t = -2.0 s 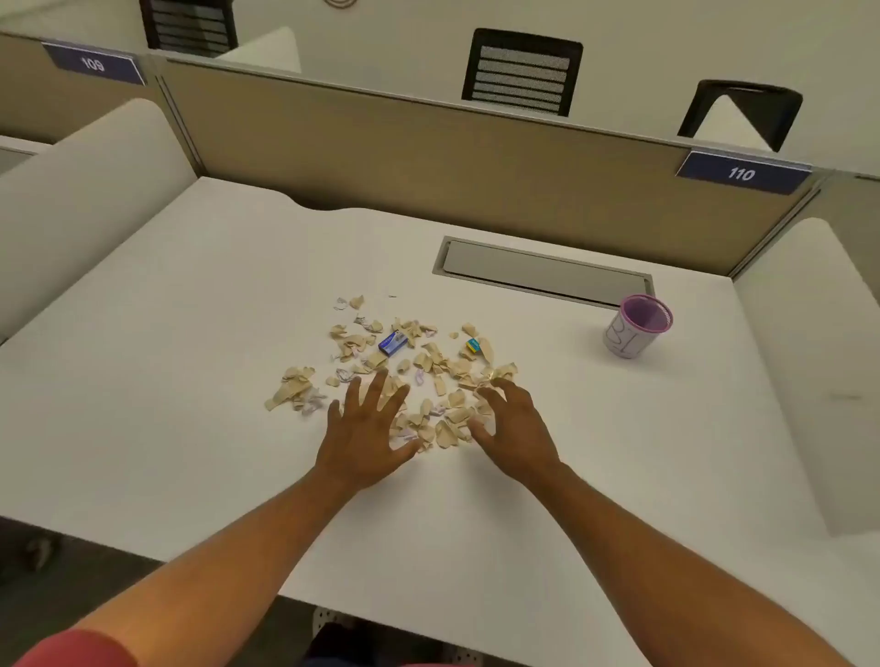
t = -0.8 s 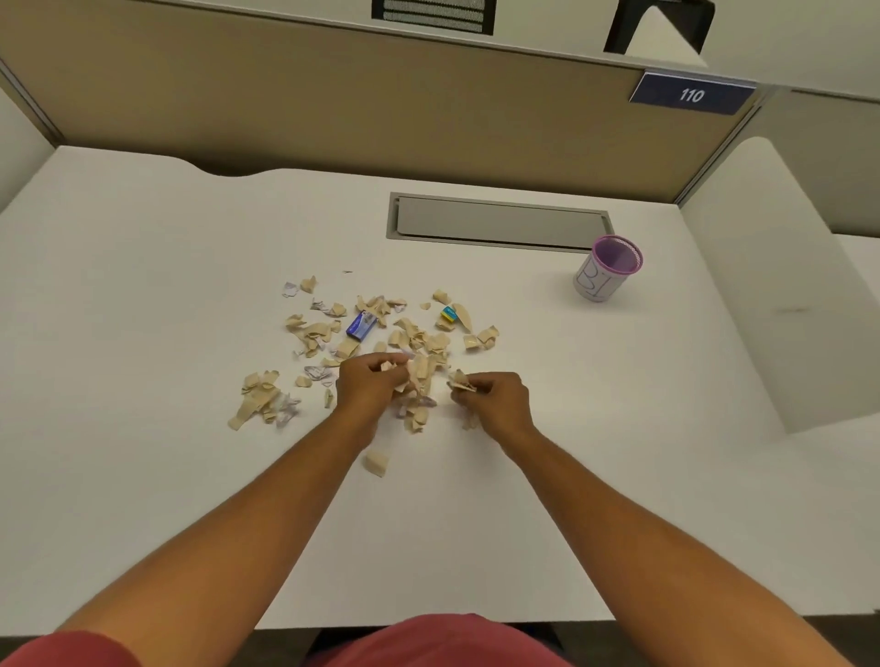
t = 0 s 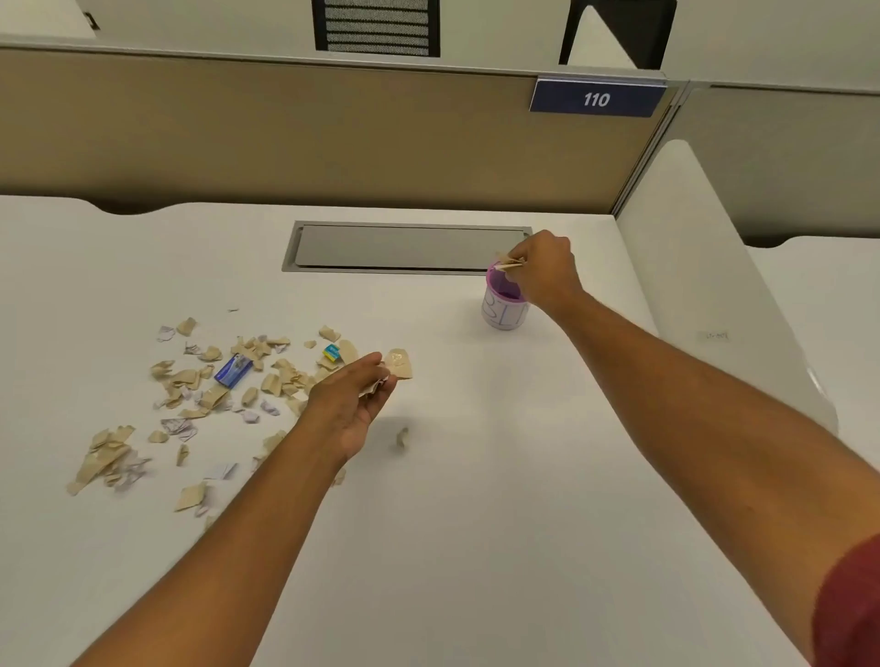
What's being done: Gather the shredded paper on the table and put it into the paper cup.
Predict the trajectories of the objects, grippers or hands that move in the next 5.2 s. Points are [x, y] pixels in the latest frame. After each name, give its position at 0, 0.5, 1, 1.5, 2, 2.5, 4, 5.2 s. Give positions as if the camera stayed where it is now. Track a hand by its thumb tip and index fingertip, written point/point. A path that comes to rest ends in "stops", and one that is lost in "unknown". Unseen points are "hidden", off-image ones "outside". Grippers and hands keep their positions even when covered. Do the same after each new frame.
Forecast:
handful of paper scraps: [510, 264] [511, 291] [519, 292] hidden hidden hidden hidden hidden
handful of paper scraps: [395, 366] [402, 352] [482, 283] [518, 283] [513, 290] hidden hidden hidden
handful of paper scraps: hidden hidden hidden hidden hidden [341, 408] [338, 410] [510, 283]
handful of paper scraps: hidden hidden hidden hidden hidden [295, 405] [278, 414] [414, 335]
left hand: [389, 374]/[382, 361] [397, 360]/[391, 348] [478, 290]/[474, 277] [543, 272]/[520, 247] [404, 364]/[399, 351] [298, 431]/[297, 392] [289, 415]/[290, 403] [420, 341]/[418, 334]
right hand: [509, 271]/[510, 272] [509, 285]/[511, 264] [526, 378]/[518, 367] [505, 401]/[507, 383] [452, 459]/[471, 407] [350, 427]/[355, 394] [334, 417]/[335, 414] [515, 278]/[511, 261]

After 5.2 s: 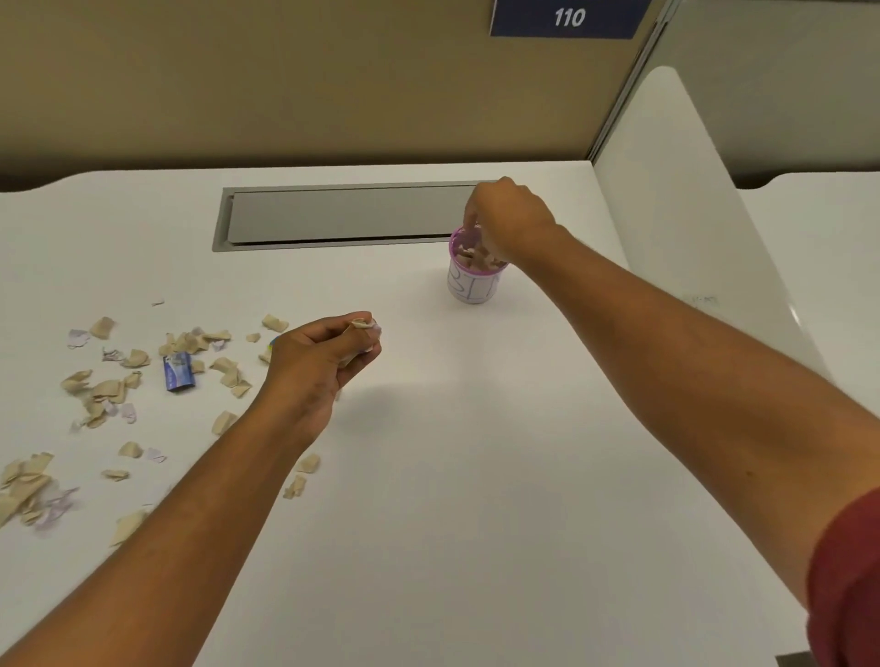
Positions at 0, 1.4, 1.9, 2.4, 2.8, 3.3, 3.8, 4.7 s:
handful of paper scraps: [364, 329] [485, 256] hidden hidden hidden hidden hidden hidden
handful of paper scraps: hidden hidden hidden hidden hidden [235, 461] [218, 459] [276, 432]
handful of paper scraps: hidden hidden hidden hidden [147, 479] [176, 480] [182, 477] [216, 447]
left hand: [373, 336]/[371, 324] [371, 298]/[371, 289] [218, 486]/[211, 447] [62, 464]/[44, 433] [142, 500]/[146, 445] [169, 542]/[155, 457] [202, 535]/[152, 438] [217, 456]/[218, 439]
right hand: [482, 247]/[476, 227] [460, 396]/[449, 377] [273, 457]/[289, 405] [197, 413]/[216, 363] [176, 481]/[169, 449] [241, 510]/[255, 454] [206, 522]/[215, 401] [276, 443]/[269, 446]

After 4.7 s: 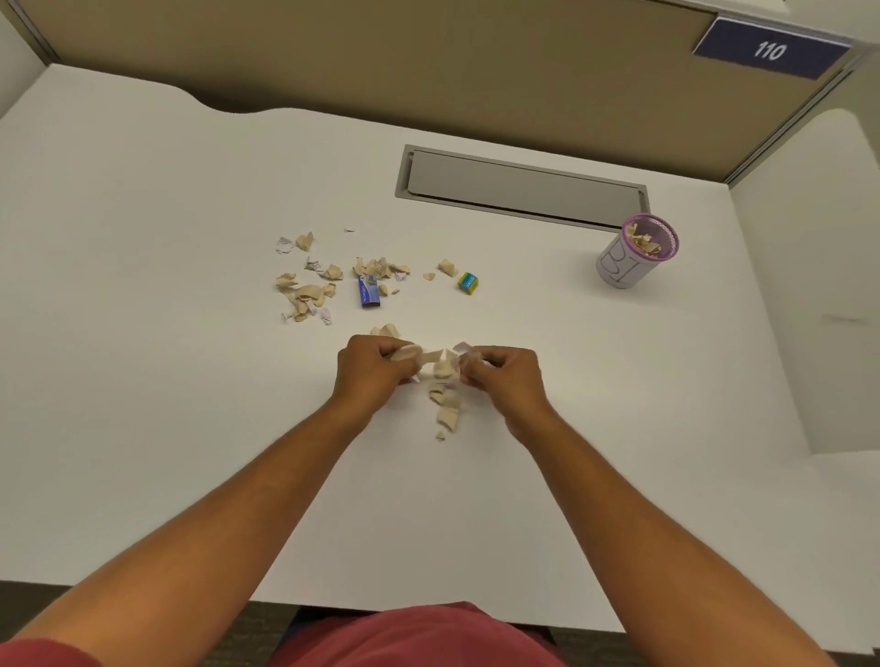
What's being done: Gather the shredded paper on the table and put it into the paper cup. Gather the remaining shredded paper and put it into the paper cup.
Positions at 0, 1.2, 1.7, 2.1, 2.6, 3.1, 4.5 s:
handful of paper scraps: [465, 355] [626, 242] [636, 242] [681, 241] hidden hidden hidden
handful of paper scraps: [415, 356] [628, 252] [642, 257] [665, 227] [671, 242] [679, 244] [652, 235]
left hand: [418, 363]/[416, 350] [618, 269]/[605, 262] [631, 272]/[617, 264] [648, 247]/[641, 233] [661, 247]/[649, 235] [664, 240]/[664, 228] [395, 410]/[391, 368]
right hand: [466, 363]/[460, 365] [618, 263]/[626, 232] [634, 252]/[638, 232] [686, 292]/[680, 284] [625, 355]/[626, 329] [627, 354]/[628, 329] [432, 427]/[435, 382]

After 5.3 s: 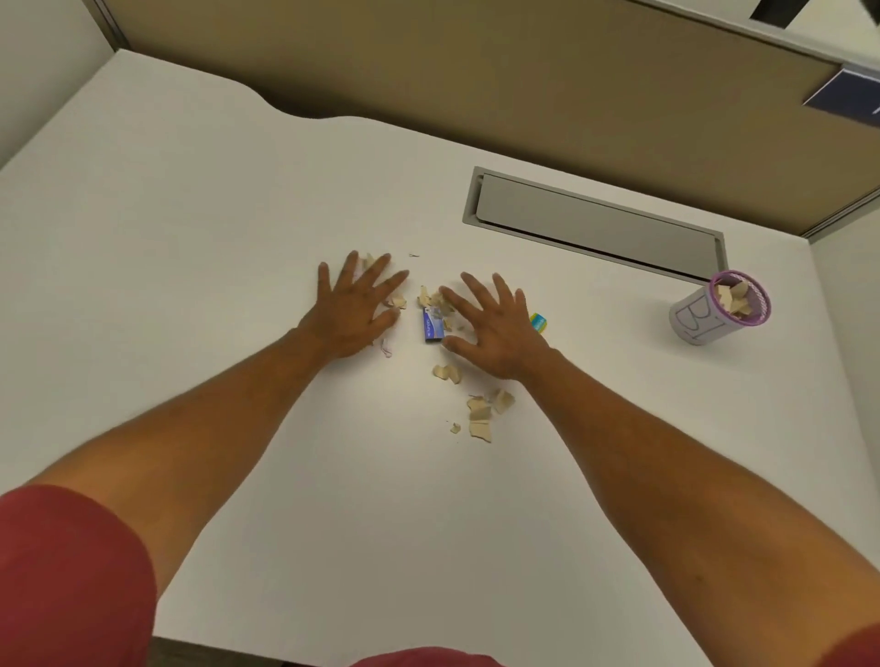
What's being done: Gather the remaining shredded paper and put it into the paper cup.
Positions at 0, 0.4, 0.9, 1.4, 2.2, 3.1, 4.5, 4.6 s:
small blue wrapper box: [433, 325] [422, 359] [429, 387] stops
small yellow and teal wrapper: [538, 323] [538, 323] [544, 324] [502, 381] [538, 369] stops
handful of paper scraps: hidden hidden [466, 385] [452, 402] [467, 403] [460, 418] [606, 407] [644, 400]
handful of paper scraps: hidden hidden [390, 389] [401, 391] [399, 398] [409, 410] [543, 394] [592, 382]
left hand: [396, 312]/[400, 276] [405, 363]/[400, 344] [387, 306]/[387, 266] [390, 388]/[403, 354] [410, 427]/[391, 357] [412, 442]/[406, 371] [559, 404]/[553, 398] [611, 394]/[600, 388]
right hand: [447, 337]/[447, 289] [453, 370]/[462, 339] [489, 329]/[509, 299] [461, 407]/[460, 370] [531, 401]/[524, 368] [449, 454]/[464, 391] [607, 416]/[596, 407] [649, 408]/[636, 400]

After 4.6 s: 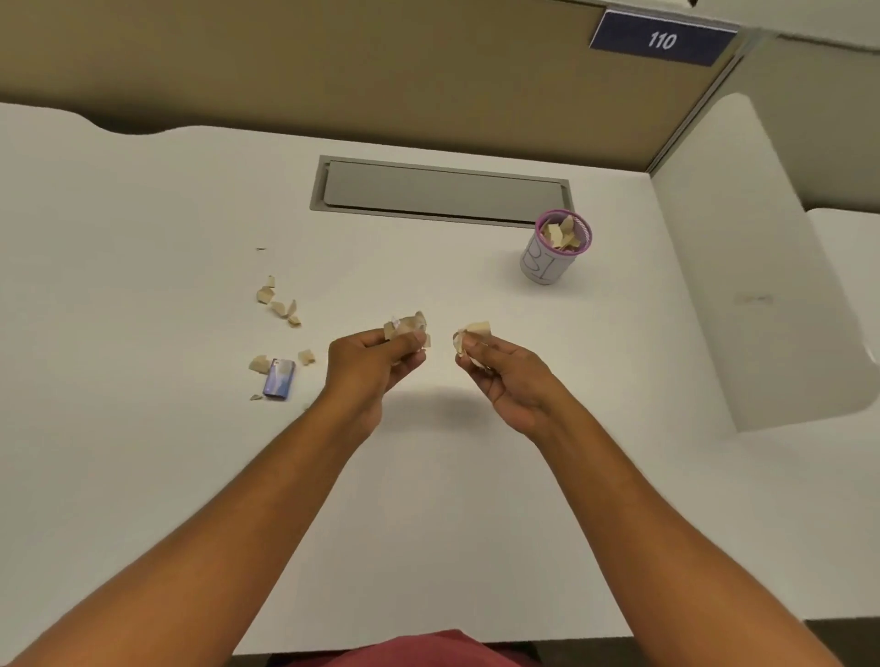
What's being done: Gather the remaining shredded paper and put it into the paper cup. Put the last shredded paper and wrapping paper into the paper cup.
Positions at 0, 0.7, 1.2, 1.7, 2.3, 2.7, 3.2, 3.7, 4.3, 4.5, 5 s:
handful of paper scraps: [470, 338] [551, 234] [546, 237] [545, 235] hidden hidden hidden hidden hidden hidden hidden
handful of paper scraps: [407, 329] [518, 270] [518, 275] [530, 255] [584, 227] [582, 232] [580, 240] [583, 229] hidden hidden hidden
left hand: [423, 335]/[419, 334] [532, 278]/[520, 276] [530, 283]/[518, 282] [543, 267]/[529, 264] [580, 224]/[567, 220] [588, 228]/[574, 220] [570, 251]/[567, 234] [489, 263]/[493, 256] [235, 329]/[229, 312] [229, 335]/[226, 306] [222, 334]/[221, 304]
right hand: [466, 343]/[459, 338] [557, 250]/[560, 230] [553, 249]/[552, 233] [550, 240]/[556, 224] [563, 348]/[561, 331] [563, 347]/[560, 331] [564, 347]/[559, 331] [565, 350]/[562, 335] [295, 305]/[283, 284] [257, 281]/[259, 246] [287, 342]/[276, 323]

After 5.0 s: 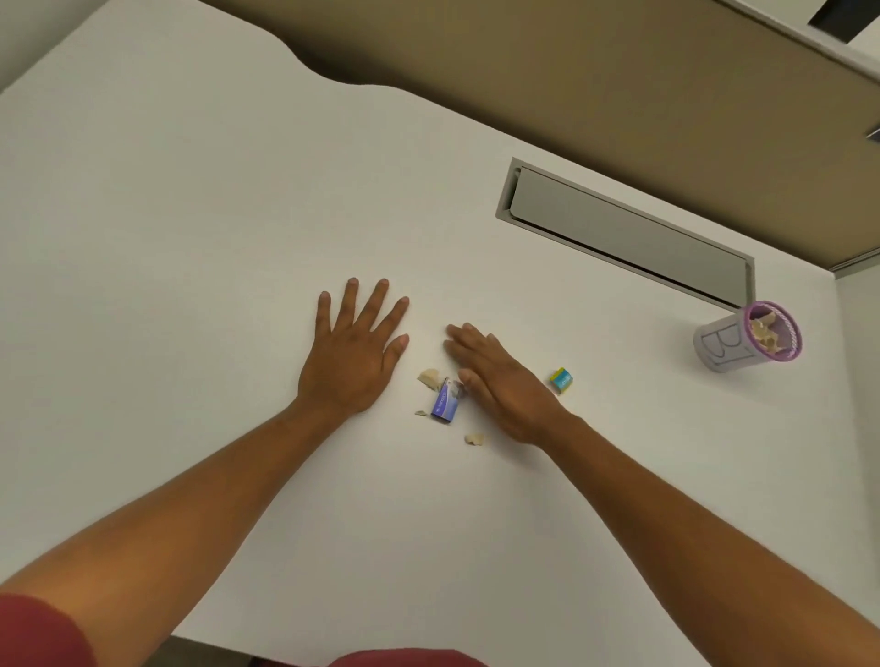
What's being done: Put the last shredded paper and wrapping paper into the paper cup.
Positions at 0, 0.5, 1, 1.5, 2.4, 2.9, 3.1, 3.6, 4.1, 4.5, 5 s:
small blue wrapper box: [447, 402] [447, 400] [499, 355] stops
handful of paper scraps: hidden hidden [483, 414] [463, 431] [466, 419] [485, 422] [525, 431] [575, 441] [738, 426] [773, 331] [762, 337]
small paper scrap: hidden hidden hidden hidden hidden [474, 419] [474, 419] [481, 420] [611, 420] [765, 423] [783, 414]
left hand: [400, 336]/[399, 300] [401, 375]/[403, 347] [408, 391]/[423, 361] [408, 404]/[415, 373] [395, 404]/[398, 364] [393, 404]/[393, 370] [416, 423]/[418, 401] [459, 419]/[449, 440] [591, 422]/[599, 431] [740, 421]/[746, 433] [759, 413]/[762, 421]
right hand: [467, 368]/[452, 339] [444, 415]/[462, 374] [503, 409]/[504, 381] [482, 456]/[503, 403] [472, 462]/[445, 416] [496, 427]/[486, 414] [525, 429]/[528, 418] [573, 449]/[575, 433] [738, 433]/[736, 418] [796, 328]/[773, 321] [774, 342]/[758, 335]

